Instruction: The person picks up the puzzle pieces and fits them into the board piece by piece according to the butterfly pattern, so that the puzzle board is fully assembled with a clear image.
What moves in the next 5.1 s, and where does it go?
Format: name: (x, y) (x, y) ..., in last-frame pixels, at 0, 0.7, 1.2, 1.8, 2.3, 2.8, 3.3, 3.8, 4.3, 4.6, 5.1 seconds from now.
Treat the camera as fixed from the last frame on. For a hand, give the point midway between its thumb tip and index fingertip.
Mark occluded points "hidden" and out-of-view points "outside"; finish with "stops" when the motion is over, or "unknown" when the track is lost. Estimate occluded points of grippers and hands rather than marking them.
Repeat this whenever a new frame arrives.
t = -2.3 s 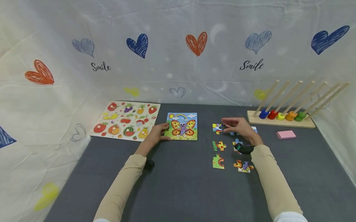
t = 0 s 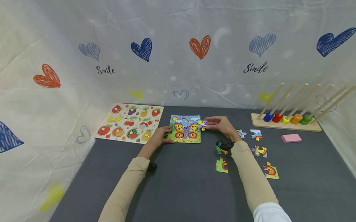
sun corner puzzle piece: (202, 125) (187, 122) (177, 120) stops
right hand: (205, 123) (190, 121) (181, 120) (178, 120) (177, 120) (179, 119) (200, 117) (224, 120) (238, 125) (240, 127) (239, 131)

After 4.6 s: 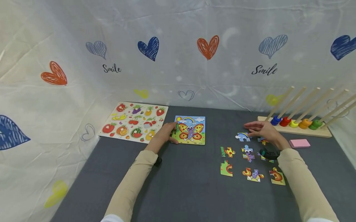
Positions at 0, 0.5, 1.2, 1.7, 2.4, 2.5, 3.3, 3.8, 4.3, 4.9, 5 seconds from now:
rainbow sky puzzle piece: (243, 136) (244, 136) (243, 136) (243, 134) (243, 133) (242, 133) (236, 129) (220, 124) (209, 123) (198, 121) (196, 120)
right hand: (246, 130) (245, 133) (246, 137) (246, 134) (246, 134) (246, 134) (240, 130) (224, 125) (213, 124) (202, 121) (200, 121)

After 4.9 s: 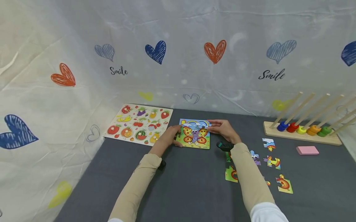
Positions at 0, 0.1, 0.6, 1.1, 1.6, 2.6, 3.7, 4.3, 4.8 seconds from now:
rainbow sky puzzle piece: (202, 124) (201, 124) (193, 123) stops
right hand: (207, 125) (205, 124) (198, 123) (196, 124) (195, 124) (211, 121) (269, 136) (272, 142) (273, 142)

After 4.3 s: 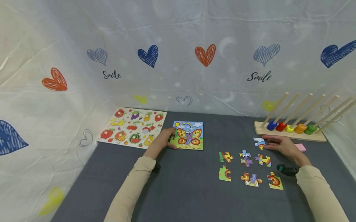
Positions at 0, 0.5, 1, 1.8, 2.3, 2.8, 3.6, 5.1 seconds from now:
cloud corner puzzle piece: (259, 142) (259, 141) (249, 135) (224, 129) (207, 126) (198, 127) stops
right hand: (263, 141) (263, 141) (252, 136) (227, 128) (210, 126) (200, 126) (198, 126) (216, 128)

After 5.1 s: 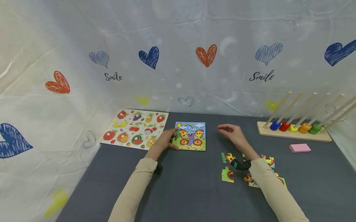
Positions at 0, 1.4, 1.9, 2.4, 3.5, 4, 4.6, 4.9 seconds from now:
green and yellow wing puzzle piece: (228, 158) (228, 156) (230, 155) (227, 151) (189, 136) (182, 134) stops
right hand: (218, 129) (230, 156) (232, 154) (231, 151) (192, 136) (182, 135) stops

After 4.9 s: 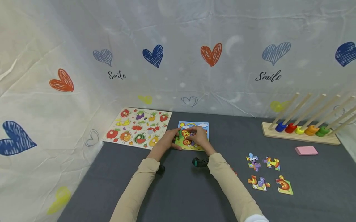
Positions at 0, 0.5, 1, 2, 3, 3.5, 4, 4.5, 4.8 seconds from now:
purple butterfly face puzzle piece: (254, 162) (254, 162) (254, 162) (254, 162) (242, 155) (242, 155) (245, 152) (234, 144) (220, 140)
right hand: (184, 133) (186, 133) (207, 132) (251, 150) (245, 154) (245, 155) (249, 151) (237, 144) (225, 140)

